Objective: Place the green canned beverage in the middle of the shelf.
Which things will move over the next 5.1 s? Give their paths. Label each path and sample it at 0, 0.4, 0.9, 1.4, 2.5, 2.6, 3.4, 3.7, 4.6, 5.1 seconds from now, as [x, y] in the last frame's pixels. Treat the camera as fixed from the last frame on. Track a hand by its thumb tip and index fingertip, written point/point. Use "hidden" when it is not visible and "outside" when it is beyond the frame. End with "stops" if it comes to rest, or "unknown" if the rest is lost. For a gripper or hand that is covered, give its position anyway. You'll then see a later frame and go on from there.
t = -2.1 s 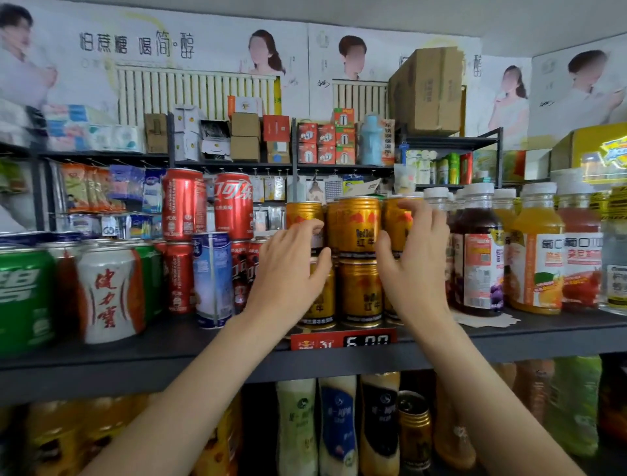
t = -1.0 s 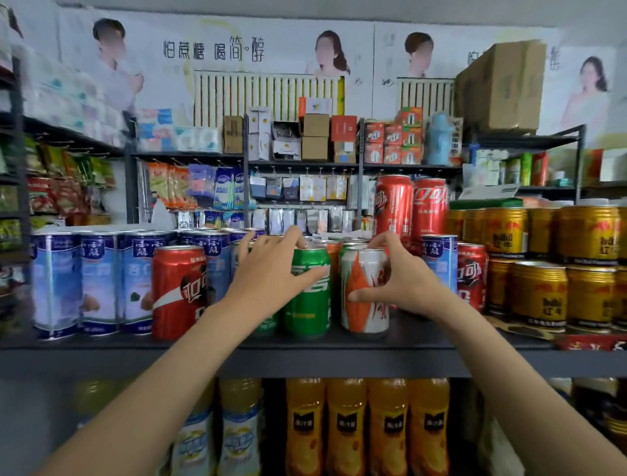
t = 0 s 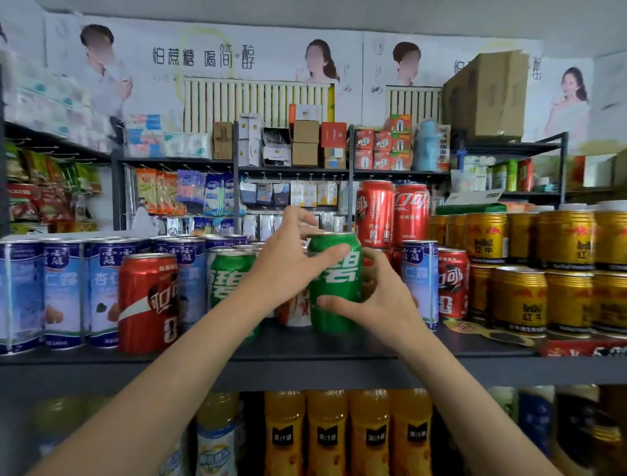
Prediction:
green Sprite can: [335, 282] [368, 295] [374, 299] stops
green Sprite can: [231, 290] [238, 299] [230, 295] [227, 297] [289, 285] [296, 300] [314, 293] [302, 292] stops
white and orange Jianlibao can: [295, 299] [295, 299] [281, 283] [281, 286] [248, 285] stops
orange soda can: hidden hidden hidden hidden hidden hidden hidden hidden [304, 225] [208, 255]
left hand: [348, 239]/[322, 220] [269, 264]/[249, 227] [258, 291]/[221, 255] [251, 290]/[220, 255] [311, 275]/[273, 241] [317, 287]/[283, 256] [324, 262]/[316, 223] [313, 270]/[300, 257] [320, 278]/[301, 237] [154, 253]/[147, 224]
right hand: [316, 298]/[347, 244] [346, 303]/[393, 237] [276, 297]/[301, 238] [278, 303]/[299, 246] [322, 252]/[319, 246] [316, 253]/[314, 247] [339, 261]/[348, 254] [316, 236]/[317, 237] [285, 208]/[297, 187] [193, 222]/[207, 200]

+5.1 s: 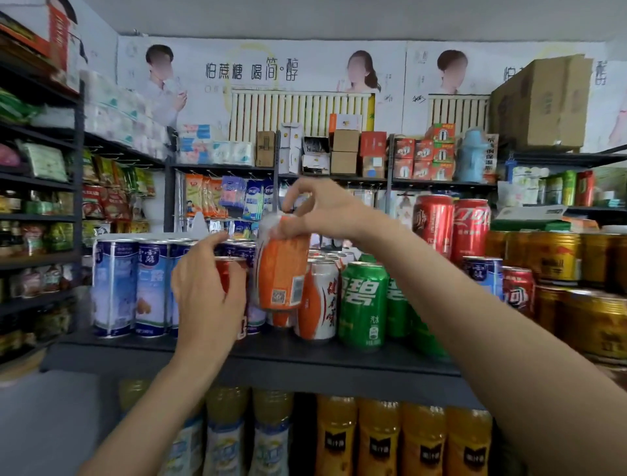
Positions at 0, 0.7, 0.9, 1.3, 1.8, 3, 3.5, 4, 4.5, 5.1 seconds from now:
green Sprite can: [431, 334] [431, 334] [431, 334] [431, 334] [431, 334] [431, 334] [431, 334] [431, 334] [440, 313] [380, 309]
green Sprite can: [363, 304] [363, 304] [360, 305] [360, 299] [359, 298] [359, 294] [366, 290] [363, 289] hidden hidden
green Sprite can: [398, 306] [398, 306] [398, 306] [398, 306] [394, 299] [397, 300] [394, 301] [390, 302] [369, 299] [347, 297]
orange soda can: [281, 262] [274, 301] [276, 302] stops
left hand: [234, 258]/[229, 231] [273, 280]/[258, 229] [332, 272]/[319, 230] [334, 274]/[329, 257] [370, 274]/[360, 248] [363, 282]/[362, 257] [366, 277]/[370, 254] [363, 254]/[380, 245] [384, 265]/[379, 263] [352, 258]/[358, 258]
right hand: [271, 231]/[282, 211] [307, 234]/[316, 230] [354, 285]/[352, 260] [344, 283]/[346, 257] [388, 280]/[386, 261] [401, 244]/[387, 248] [399, 275]/[389, 261] [380, 272]/[391, 263] [418, 300]/[425, 265] [363, 318]/[392, 263]

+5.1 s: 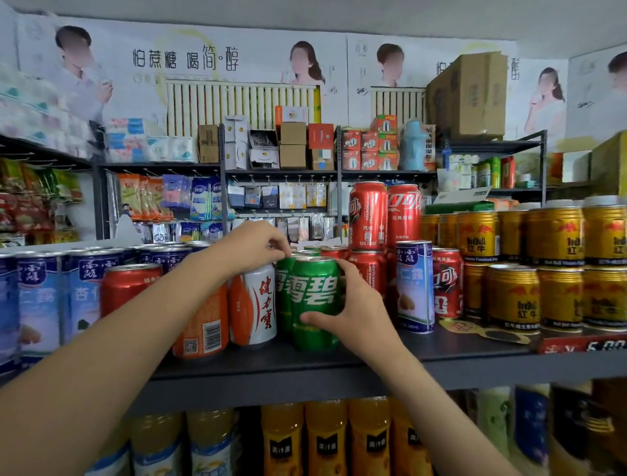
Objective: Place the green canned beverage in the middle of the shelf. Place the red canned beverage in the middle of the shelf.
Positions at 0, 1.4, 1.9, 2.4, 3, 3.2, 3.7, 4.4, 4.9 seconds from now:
green Sprite can: [316, 303] [294, 309] stops
blue almond drink can: [415, 287] [337, 295] [339, 295] [335, 289] stops
red Coca-Cola Zero can: [367, 216] [376, 216] [365, 215] [430, 273] [458, 293] [470, 292] stops
red classic Coca-Cola can: [404, 216] [404, 216] [404, 216] [404, 216] [404, 216] [404, 216] [404, 218] [410, 288] [415, 289]
left hand: [287, 252]/[294, 253] [342, 255]/[341, 221] [358, 239]/[354, 230] [437, 279]/[414, 236] [471, 302]/[437, 250] [493, 303]/[447, 252] [384, 266]/[372, 231] [380, 280]/[371, 240] [428, 289]/[411, 247]
right hand: [297, 315]/[327, 254] [377, 229]/[397, 185] [352, 213]/[380, 176] [437, 273]/[441, 234] [459, 278]/[453, 248] [473, 278]/[461, 248] [393, 209]/[403, 184] [405, 281]/[405, 246] [455, 268]/[448, 247]

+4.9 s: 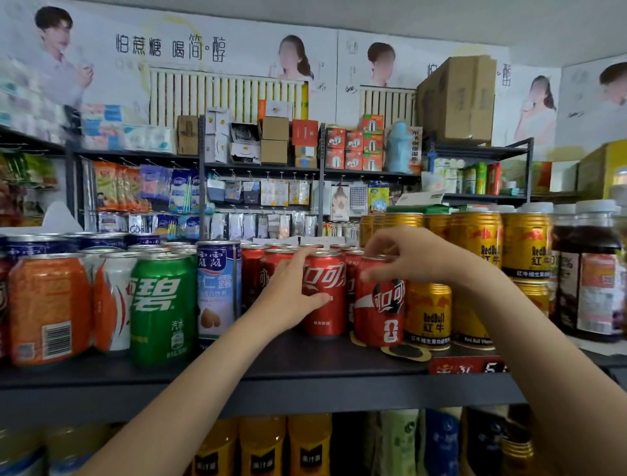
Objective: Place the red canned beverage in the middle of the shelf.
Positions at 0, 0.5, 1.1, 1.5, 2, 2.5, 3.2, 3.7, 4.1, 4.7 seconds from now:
left hand: [332, 296]/[322, 248] [338, 296]/[324, 248] [299, 257]/[322, 247] [287, 270]/[267, 237] [288, 270]/[254, 236] [288, 269]/[253, 235] [292, 271]/[265, 236] [290, 269]/[276, 231] [289, 273]/[281, 231] [291, 298]/[258, 252]
right hand: [356, 274]/[359, 250] [357, 278]/[358, 255] [358, 240]/[347, 250] [308, 243]/[299, 240] [296, 251]/[303, 237] [289, 249]/[291, 242] [309, 241]/[305, 237] [326, 252]/[315, 251] [326, 244]/[310, 247] [299, 286]/[308, 247]

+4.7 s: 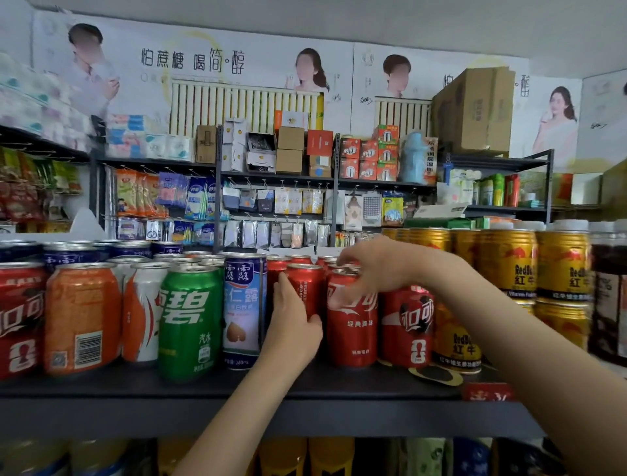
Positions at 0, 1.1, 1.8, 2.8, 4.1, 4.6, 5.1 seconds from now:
red Coca-Cola Zero can: [305, 302] [288, 306] [288, 306] [298, 303] [299, 314] [300, 314] [298, 309]
left hand: [314, 313]/[281, 265] [272, 267]/[265, 255] [271, 264]/[265, 253] [268, 259]/[265, 249] [312, 259]/[312, 266] [318, 249]/[309, 261] [317, 245]/[316, 252]
right hand: [325, 302]/[332, 261] [263, 265]/[272, 257] [310, 265]/[293, 260] [295, 290]/[290, 258] [296, 250]/[292, 243] [295, 255]/[287, 253] [295, 231]/[298, 229]

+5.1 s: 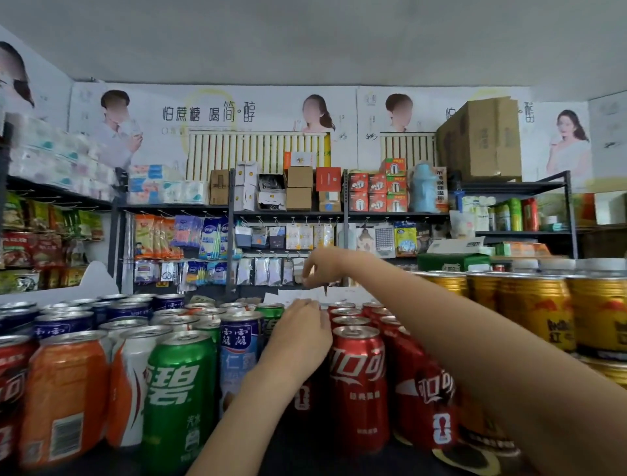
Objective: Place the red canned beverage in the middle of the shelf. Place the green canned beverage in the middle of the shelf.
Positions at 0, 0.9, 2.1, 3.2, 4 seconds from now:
green Sprite can: [180, 402] [180, 402] [180, 402] [227, 400] [205, 392]
blue almond drink can: [239, 363] [239, 363] [232, 388] [222, 419] [222, 419]
red classic Coca-Cola can: [358, 389] [359, 389] [371, 397] stops
red Coca-Cola Zero can: [306, 373] [300, 369] [286, 370] stops
left hand: [322, 302]/[322, 307] [340, 392]/[323, 325] [183, 387]/[162, 321] [226, 400]/[202, 316] [213, 360]/[183, 345]
right hand: [301, 283]/[304, 279] [352, 357]/[350, 315] [228, 371]/[236, 311] [193, 349]/[211, 335] [249, 320]/[246, 317]

